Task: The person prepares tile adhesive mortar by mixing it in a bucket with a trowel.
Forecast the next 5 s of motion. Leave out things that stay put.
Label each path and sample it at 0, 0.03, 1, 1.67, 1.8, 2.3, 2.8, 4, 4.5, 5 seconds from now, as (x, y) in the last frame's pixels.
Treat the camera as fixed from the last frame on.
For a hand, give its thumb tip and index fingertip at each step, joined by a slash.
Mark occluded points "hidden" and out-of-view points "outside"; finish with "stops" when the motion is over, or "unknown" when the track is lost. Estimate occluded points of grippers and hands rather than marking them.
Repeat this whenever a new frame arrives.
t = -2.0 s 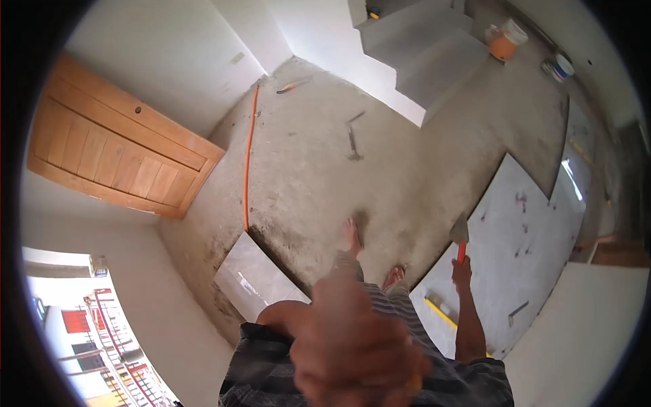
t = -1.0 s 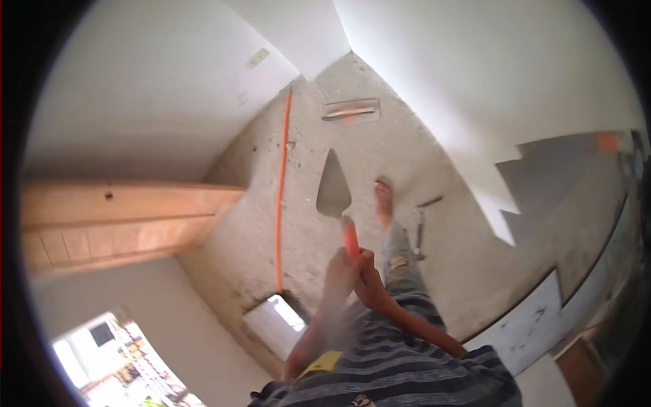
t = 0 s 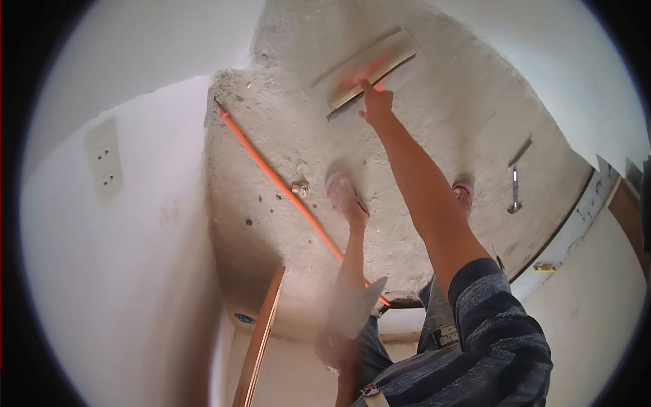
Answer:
pointed trowel with orange handle: (356, 310) (357, 310) hidden (538, 154) (534, 149) (523, 199) (513, 200) hidden hidden hidden
rectangular finishing trowel: (364, 70) (364, 71) (528, 217) (503, 246) (489, 259) (462, 284) (456, 299) hidden (615, 227) (641, 176)
claw hammer: (515, 191) (515, 191) (515, 191) (515, 191) (515, 191) (512, 200) (505, 198) (635, 243) hidden hidden
left hand: (346, 332)/(337, 332) (345, 331)/(335, 331) (433, 307)/(428, 301) (529, 170)/(530, 162) (525, 164)/(528, 155) (523, 193)/(526, 194) (514, 196)/(517, 194) unknown
right hand: (360, 82)/(378, 92) (359, 79)/(380, 90) (538, 217)/(535, 218) (508, 246)/(504, 248) (493, 261)/(490, 265) (470, 291)/(467, 291) (466, 305)/(461, 306) (605, 271)/(601, 266) (622, 234)/(618, 232) unknown

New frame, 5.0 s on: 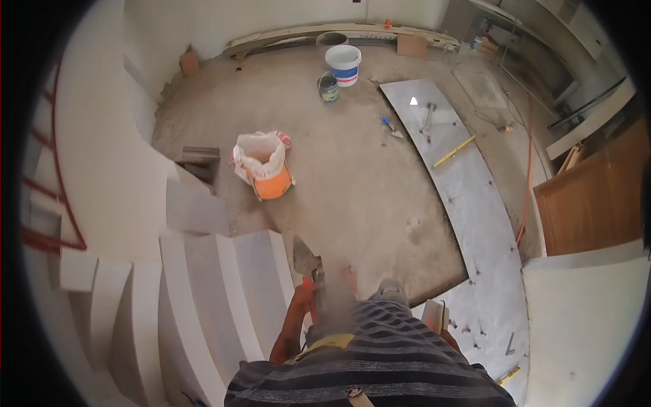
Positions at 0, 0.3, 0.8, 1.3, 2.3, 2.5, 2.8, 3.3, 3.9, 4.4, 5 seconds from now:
pointed trowel with orange handle: (305, 265) (309, 170) (316, 64) (328, 34) (329, 46) (331, 45) (327, 57) (325, 74) (305, 114) (301, 122) (301, 122)
rectangular finishing trowel: (434, 317) (428, 227) (395, 87) (352, 46) (347, 58) stops
claw hammer: (319, 283) (323, 192) (327, 77) (339, 46) (340, 54) hidden hidden hidden hidden hidden hidden
large mortar-stained mixing bucket: (332, 43) (332, 43) (332, 43) (332, 43) (332, 43) (332, 43) (333, 46) (316, 44) (270, 73) (263, 98) (263, 97)
red and white cement sack: (279, 140) (279, 140) (279, 140) (279, 140) (279, 140) (279, 140) (279, 140) (279, 140) (279, 140) (279, 140) (258, 147)
left hand: (320, 284)/(321, 286) (322, 189)/(321, 192) (328, 69)/(329, 73) (338, 38)/(338, 42) (338, 49)/(336, 53) (339, 47)/(336, 52) (339, 57)/(337, 61) (340, 72)/(339, 77) (314, 116)/(319, 119) (311, 138)/(308, 145) (268, 114)/(266, 114)
right hand: (434, 341)/(437, 335) (427, 262)/(430, 261) (395, 80)/(395, 81) (352, 40)/(354, 41) (343, 50)/(344, 52) (345, 43)/(346, 45) (347, 49)/(346, 49) (322, 41)/(324, 44) (277, 62)/(279, 64) (273, 86)/(274, 89) (293, 84)/(295, 88)

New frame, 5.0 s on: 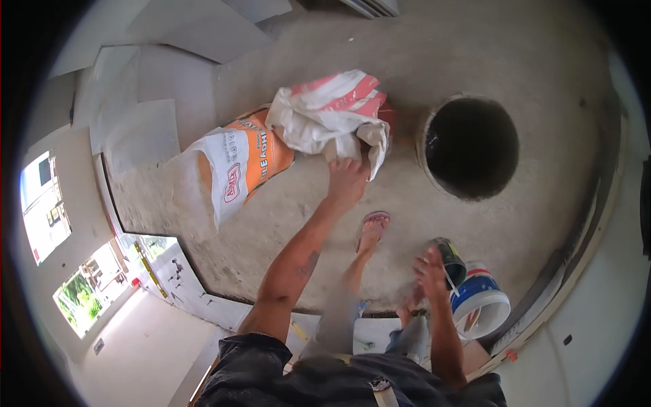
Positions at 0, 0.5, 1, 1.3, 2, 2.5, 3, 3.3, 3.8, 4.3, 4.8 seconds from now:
red and white cement sack: (331, 117) (345, 128) (352, 137) (336, 152) (356, 186) (338, 183) (350, 191) (355, 191) (356, 187) (345, 199) (353, 194)
left hand: (360, 180)/(363, 173) (370, 193)/(368, 167) (329, 107)/(332, 93) (311, 111)/(315, 108) (298, 187)/(288, 177) (267, 186)/(280, 176) (275, 188)/(279, 193) (326, 211)/(317, 215) (297, 205)/(326, 187) (269, 169)/(305, 164) (303, 168)/(302, 167)
right hand: (434, 256)/(434, 244) (396, 186)/(392, 186) (399, 189)/(392, 180) (404, 186)/(395, 182) (423, 217)/(440, 213) (368, 222)/(375, 206) (380, 233)/(389, 221) (375, 244)/(378, 240) (378, 190)/(388, 165) (402, 190)/(386, 196) (388, 186)/(405, 169)

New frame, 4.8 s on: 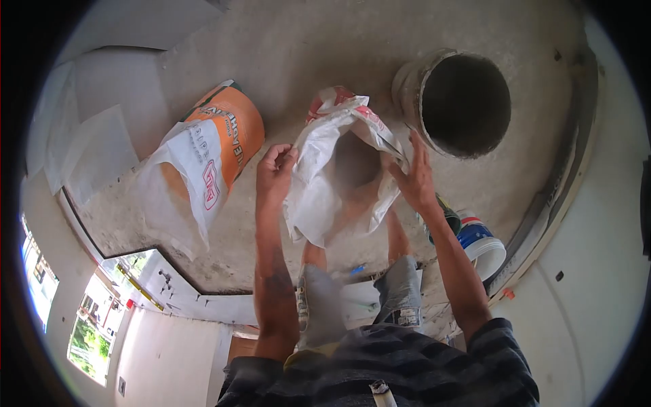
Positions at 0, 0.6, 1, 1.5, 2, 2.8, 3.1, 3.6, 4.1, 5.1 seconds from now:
red and white cement sack: (344, 166) (352, 149) (350, 138) (335, 157) (333, 161) (344, 165) (347, 169) (344, 150) (356, 157) (337, 151)
left hand: (293, 151)/(291, 149) (354, 168)/(343, 142) (365, 157)/(361, 143) (269, 156)/(292, 153) (265, 159)/(287, 149) (267, 170)/(283, 167) (323, 186)/(320, 183) (332, 188)/(322, 179) (300, 172)/(312, 160) (283, 165)/(289, 158)
right hand: (395, 157)/(411, 137) (396, 127)/(385, 132) (394, 119)/(384, 127) (383, 130)/(387, 120) (387, 194)/(378, 186) (341, 211)/(346, 192) (340, 237)/(347, 216) (367, 166)/(379, 143) (418, 166)/(405, 161) (380, 126)/(367, 129)

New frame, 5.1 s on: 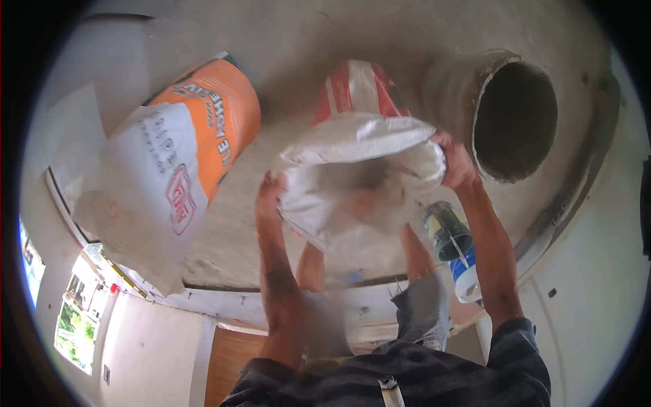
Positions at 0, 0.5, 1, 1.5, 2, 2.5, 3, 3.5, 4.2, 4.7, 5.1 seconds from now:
red and white cement sack: (361, 158) (345, 146) (342, 136) (346, 134) (367, 151) (445, 306) (540, 330) (558, 315) (568, 280) (559, 266) (558, 292)
left hand: (283, 168)/(291, 158) (303, 151)/(284, 147) (279, 169)/(308, 145) (356, 218)/(363, 182) (372, 235)/(369, 224) outside (539, 385)/(557, 359) (567, 337)/(578, 314) (558, 334)/(567, 308) (545, 349)/(562, 322) (558, 385)/(577, 364)
right hand: (426, 133)/(405, 134) (378, 197)/(391, 192) (391, 193)/(382, 177) (389, 192)/(376, 178) (410, 252)/(397, 241) (428, 292)/(399, 279) (512, 313)/(500, 303) (531, 324)/(523, 318) (536, 306)/(530, 289) (498, 318)/(476, 300) (514, 287)/(487, 277)

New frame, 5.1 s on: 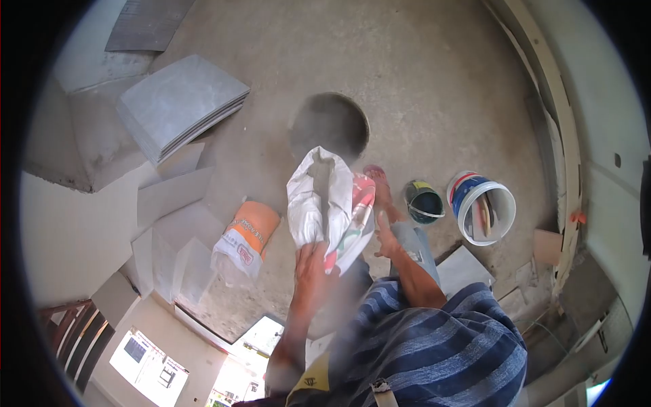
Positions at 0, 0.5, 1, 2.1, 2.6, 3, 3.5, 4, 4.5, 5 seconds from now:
red and white cement sack: (331, 209) (339, 182) (336, 174) (338, 183) (336, 190) (336, 193) (338, 190) (339, 190) (337, 195) (333, 201)
left hand: (333, 267)/(326, 245) (345, 223)/(340, 207) (339, 204)/(336, 188) (342, 217)/(336, 201) (331, 224)/(326, 208) (326, 224)/(320, 211) (325, 219)/(318, 207) (325, 224)/(318, 215) (325, 231)/(316, 220) (324, 243)/(316, 233)
right hand: (377, 217)/(361, 222) (374, 194)/(360, 194) (369, 197)/(358, 195) (357, 217)/(349, 215) (358, 218)/(351, 215) (356, 227)/(348, 225) (349, 225)/(342, 223) (353, 228)/(347, 226) (359, 226)/(351, 225) (354, 229)/(349, 229)

